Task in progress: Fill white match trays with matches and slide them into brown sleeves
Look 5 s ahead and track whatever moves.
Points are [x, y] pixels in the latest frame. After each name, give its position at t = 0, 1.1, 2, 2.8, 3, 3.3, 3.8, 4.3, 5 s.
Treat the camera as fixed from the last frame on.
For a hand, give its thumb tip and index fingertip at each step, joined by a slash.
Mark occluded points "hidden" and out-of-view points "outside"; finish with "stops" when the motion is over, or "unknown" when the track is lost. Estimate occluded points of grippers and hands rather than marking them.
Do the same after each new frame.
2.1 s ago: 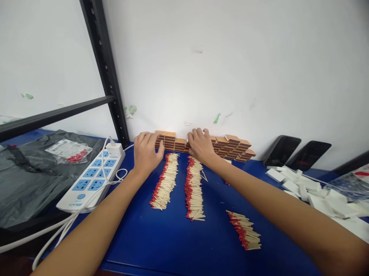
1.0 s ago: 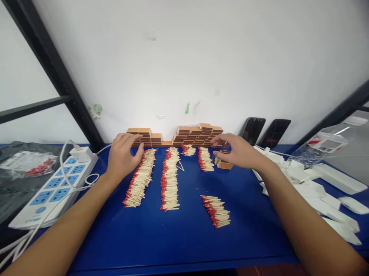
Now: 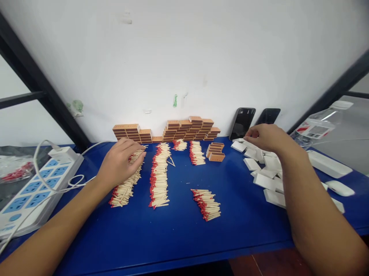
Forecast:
white match tray: hidden [180, 158] [170, 167] [171, 170] [174, 173] stops
pinch of red-tipped matches: hidden hidden [200, 164] [193, 164] [182, 171] [177, 178] [175, 179] stops
left hand: [144, 155]/[146, 151] [164, 170]/[164, 155] [165, 175]/[165, 163] [167, 177]/[167, 165] [170, 181]/[171, 168] [172, 185]/[173, 171] [172, 184]/[174, 170] stops
right hand: [244, 139]/[246, 140] [183, 162]/[187, 156] [205, 165]/[205, 165] [200, 166]/[201, 168] [188, 173]/[190, 174] [184, 178]/[184, 179] [181, 180]/[184, 180] [183, 176]/[184, 177] [181, 176]/[183, 178]

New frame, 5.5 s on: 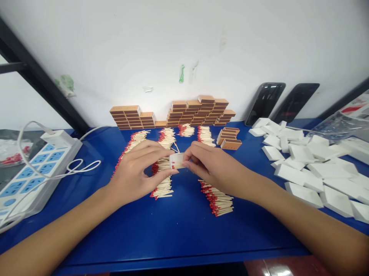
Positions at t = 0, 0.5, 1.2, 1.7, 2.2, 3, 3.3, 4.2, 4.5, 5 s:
pinch of red-tipped matches: hidden hidden [206, 154] [206, 155] [203, 155] [181, 167] [180, 167] hidden hidden hidden
pinch of red-tipped matches: hidden hidden hidden hidden hidden hidden hidden [206, 152] [206, 153] [196, 154]
left hand: [177, 171]/[178, 154] [173, 166]/[172, 151] [173, 168]/[172, 153] [174, 169]/[173, 155] [174, 170]/[173, 155] [177, 176]/[177, 160] [177, 175]/[177, 159] [171, 166]/[171, 153] [171, 166]/[171, 153] [173, 169]/[172, 154]
right hand: [184, 163]/[187, 165] [209, 143]/[211, 148] [213, 153]/[214, 155] [213, 153]/[216, 157] [214, 156]/[213, 158] [192, 165]/[193, 168] [182, 168]/[187, 166] [215, 150]/[213, 154] [213, 152]/[213, 155] [198, 153]/[203, 156]

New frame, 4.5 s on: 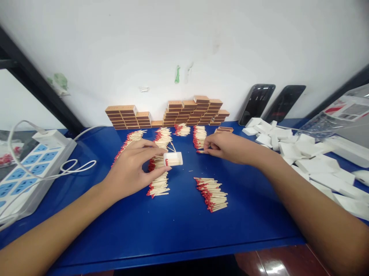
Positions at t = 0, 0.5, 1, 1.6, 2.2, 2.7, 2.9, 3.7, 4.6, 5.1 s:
white match tray: [174, 159] [174, 160] [176, 163] [172, 156] [174, 160] [176, 164] [177, 163] [177, 165] [176, 166] [175, 161]
pinch of red-tipped matches: [201, 152] [191, 153] [178, 161] hidden hidden hidden hidden hidden hidden hidden
pinch of red-tipped matches: hidden hidden hidden [203, 151] [199, 155] [184, 157] [180, 160] [179, 162] [178, 163] hidden
left hand: [168, 165]/[167, 152] [170, 167]/[168, 153] [175, 172]/[171, 156] [167, 164]/[164, 151] [170, 167]/[167, 155] [173, 171]/[170, 157] [174, 172]/[172, 157] [174, 174]/[172, 159] [174, 175]/[172, 158] [170, 168]/[168, 154]
right hand: [208, 151]/[209, 154] [194, 152]/[199, 155] [183, 160]/[184, 160] [209, 149]/[211, 152] [204, 153]/[206, 157] [189, 156]/[193, 158] [186, 159]/[188, 160] [183, 159]/[185, 161] [180, 167]/[184, 167] [206, 148]/[206, 150]

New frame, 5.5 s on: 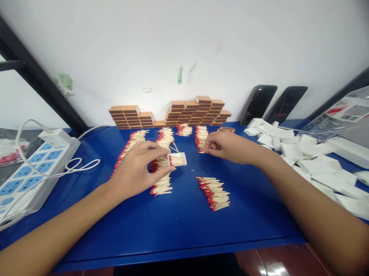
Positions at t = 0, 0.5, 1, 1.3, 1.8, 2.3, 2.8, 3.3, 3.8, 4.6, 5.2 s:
pinch of red-tipped matches: [204, 152] [204, 154] [203, 154] [203, 154] [200, 152] [186, 153] [182, 156] [182, 158] [182, 157] [180, 161] hidden
right hand: [208, 152]/[209, 154] [211, 154]/[211, 157] [210, 153]/[209, 155] [211, 154]/[211, 156] [205, 150]/[206, 155] [192, 152]/[193, 155] [189, 157]/[189, 158] [188, 158]/[189, 159] [188, 158]/[189, 160] [183, 164]/[182, 164] [209, 150]/[208, 151]

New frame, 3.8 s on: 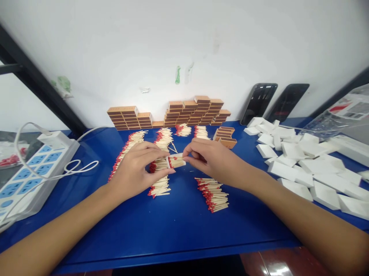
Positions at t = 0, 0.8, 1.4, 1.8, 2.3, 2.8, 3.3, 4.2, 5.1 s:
pinch of red-tipped matches: hidden hidden [204, 149] [204, 151] [202, 151] [193, 152] [178, 163] hidden hidden
right hand: [186, 158]/[187, 160] [181, 165]/[181, 164] [209, 150]/[208, 151] [208, 150]/[206, 152] [208, 149]/[206, 152] [197, 151]/[200, 154] [181, 166]/[182, 166] [207, 148]/[205, 149] [206, 149]/[207, 153]

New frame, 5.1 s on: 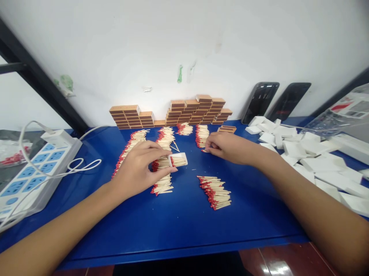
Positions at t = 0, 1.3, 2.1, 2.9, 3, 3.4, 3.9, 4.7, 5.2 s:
white match tray: [178, 159] [182, 166] [179, 160] [179, 160] [178, 161] [177, 160] [181, 162] [178, 160] [178, 157]
pinch of red-tipped matches: [206, 151] [183, 163] hidden hidden hidden hidden hidden hidden hidden
pinch of red-tipped matches: hidden hidden hidden [205, 149] [205, 150] [203, 149] [183, 156] [181, 156] hidden
left hand: [175, 168]/[173, 154] [181, 175]/[179, 159] [175, 169]/[173, 154] [175, 169]/[173, 154] [175, 168]/[174, 154] [175, 168]/[173, 154] [178, 170]/[176, 155] [180, 168]/[175, 153] [175, 166]/[173, 152]
right hand: [208, 148]/[209, 152] [190, 165]/[191, 165] [211, 143]/[209, 146] [208, 147]/[208, 150] [208, 147]/[208, 151] [205, 147]/[207, 151] [186, 156]/[187, 158] [184, 157]/[183, 159] [208, 140]/[206, 143]

